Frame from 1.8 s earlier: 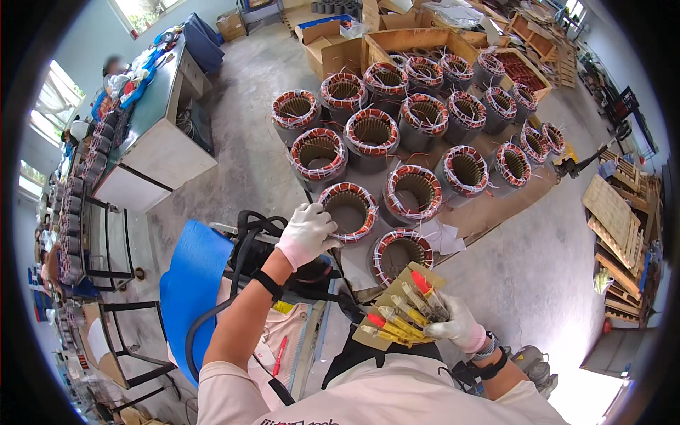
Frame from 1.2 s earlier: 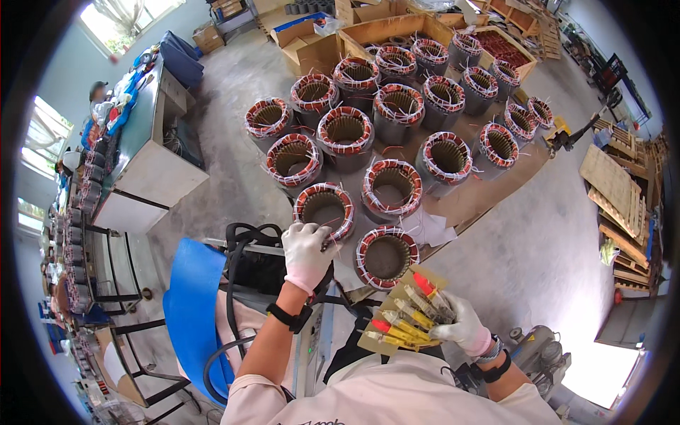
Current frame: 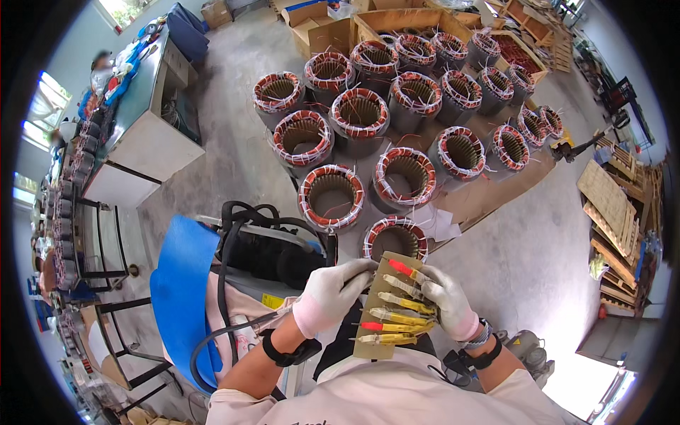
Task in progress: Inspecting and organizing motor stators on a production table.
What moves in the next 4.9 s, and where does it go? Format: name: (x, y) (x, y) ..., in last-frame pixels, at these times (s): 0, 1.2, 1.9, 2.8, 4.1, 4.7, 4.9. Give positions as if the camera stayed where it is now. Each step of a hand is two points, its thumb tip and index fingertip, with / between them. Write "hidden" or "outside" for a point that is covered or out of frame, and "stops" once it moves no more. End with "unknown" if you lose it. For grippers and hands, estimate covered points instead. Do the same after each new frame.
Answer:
tan test board with red and yellow alligator clips: (393, 305) (392, 308) (393, 310) (412, 268) (412, 257) (392, 251) (391, 250)
left hand: (363, 277)/(371, 264) (364, 276)/(367, 267) (363, 279)/(366, 272) (334, 258)/(332, 245) (352, 256)/(359, 240) (357, 241)/(359, 236) (358, 240)/(359, 235)
right hand: (424, 286)/(411, 274) (422, 285)/(409, 274) (424, 284)/(410, 274) (441, 254)/(429, 223) (437, 262)/(440, 217) (418, 258)/(423, 216) (416, 254)/(419, 213)

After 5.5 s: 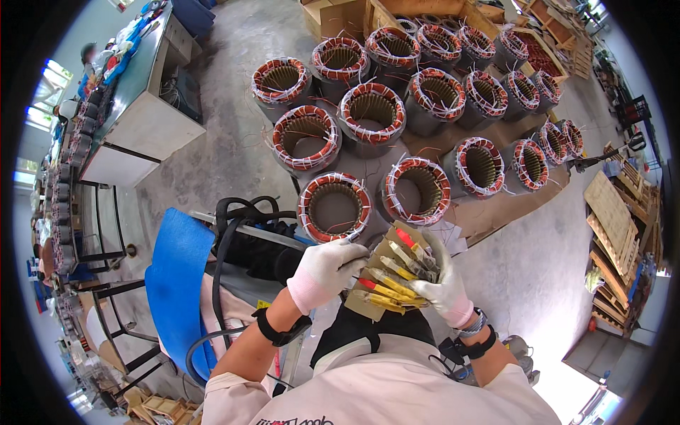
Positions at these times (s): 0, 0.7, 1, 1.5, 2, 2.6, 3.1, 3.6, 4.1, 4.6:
tan test board with red and yellow alligator clips: (391, 272) (391, 269) (393, 267) (397, 264) (395, 262) (391, 256) (391, 255) (389, 263) (391, 253) (387, 255)
left hand: (359, 261)/(363, 252) (342, 271)/(349, 259) (364, 295)/(370, 285) (366, 297)/(378, 287) (335, 235)/(336, 234) (345, 258)/(344, 252) (343, 278)/(347, 271) (352, 291)/(369, 288) (328, 213)/(338, 195) (367, 213)/(371, 203)
right hand: (414, 282)/(423, 234) (415, 276)/(421, 228) (418, 273)/(425, 225) (410, 302)/(396, 280) (403, 288)/(399, 260) (399, 284)/(397, 257) (400, 283)/(393, 259) (434, 282)/(427, 261) (413, 248)/(404, 230) (412, 246)/(405, 230)

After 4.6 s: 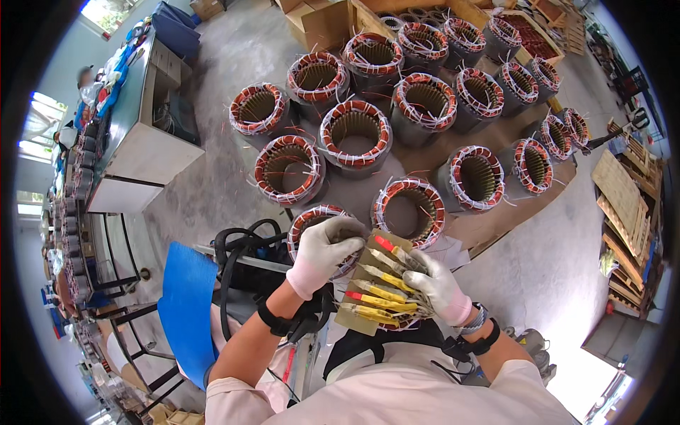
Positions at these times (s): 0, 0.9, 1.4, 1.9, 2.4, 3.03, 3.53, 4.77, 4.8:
left hand: (357, 244)/(361, 232) (356, 241)/(367, 234) (349, 233)/(354, 221) (348, 217)/(353, 205) (339, 225)/(340, 192) (349, 276)/(347, 256) (355, 319)/(360, 315) (342, 257)/(348, 249) (345, 261)/(350, 251)
right hand: (405, 275)/(398, 255) (411, 279)/(414, 238) (403, 297)/(411, 238) (403, 297)/(411, 238) (404, 298)/(411, 238) (406, 293)/(409, 238) (407, 288)/(413, 241) (395, 297)/(387, 277) (395, 297)/(387, 276)

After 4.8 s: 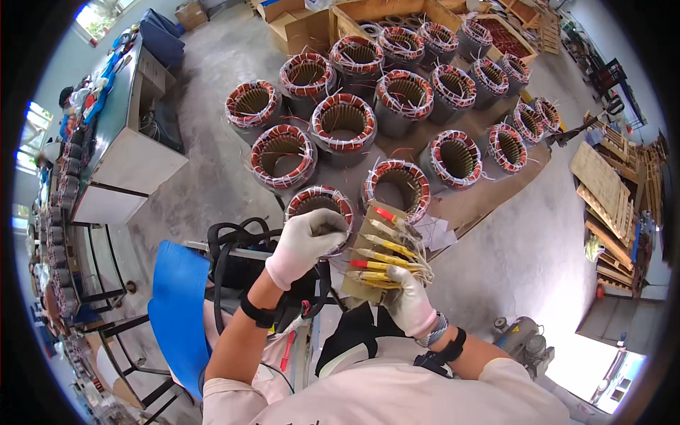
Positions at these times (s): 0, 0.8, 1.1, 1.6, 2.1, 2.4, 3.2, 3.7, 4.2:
left hand: (340, 235)/(344, 225) (341, 240)/(342, 226) (299, 252)/(294, 225) (344, 338)/(335, 331) (318, 335)/(302, 333) (314, 331)/(301, 329) (387, 371)/(388, 370) (352, 364)/(353, 361) (354, 376)/(354, 374)
right hand: (391, 269)/(380, 253) (396, 271)/(379, 260) (399, 300)/(389, 309) (457, 296)/(448, 295) (482, 240)/(478, 236) (478, 231)/(475, 217) (464, 216)/(463, 211) stops

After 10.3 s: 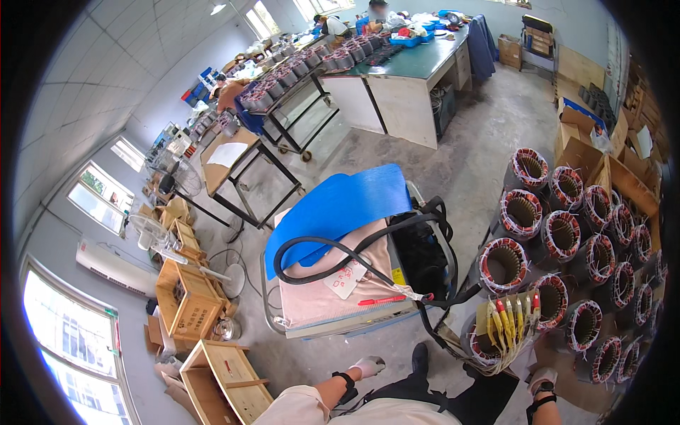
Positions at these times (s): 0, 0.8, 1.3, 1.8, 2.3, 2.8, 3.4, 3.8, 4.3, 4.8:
tan test board with red and yellow alligator clips: (508, 316) (508, 316) (508, 316) (508, 316) (508, 316) (508, 316) (511, 318) (500, 315) (513, 334) (567, 382)
left hand: (385, 366)/(383, 366) (385, 367)/(383, 367) (385, 368)/(384, 368) (385, 367)/(383, 368) (380, 369)/(379, 369) (404, 358)/(404, 355) (486, 303)/(492, 299) (469, 294)/(481, 289) (503, 329)/(501, 307) outside
right hand: (533, 381)/(537, 376) (533, 378)/(537, 375) (533, 378)/(537, 374) (532, 379)/(536, 374) (538, 373)/(539, 372) (534, 377)/(534, 377) (533, 358)/(533, 356) (534, 312)/(517, 307) (507, 341)/(507, 325) (541, 419)/(542, 395)

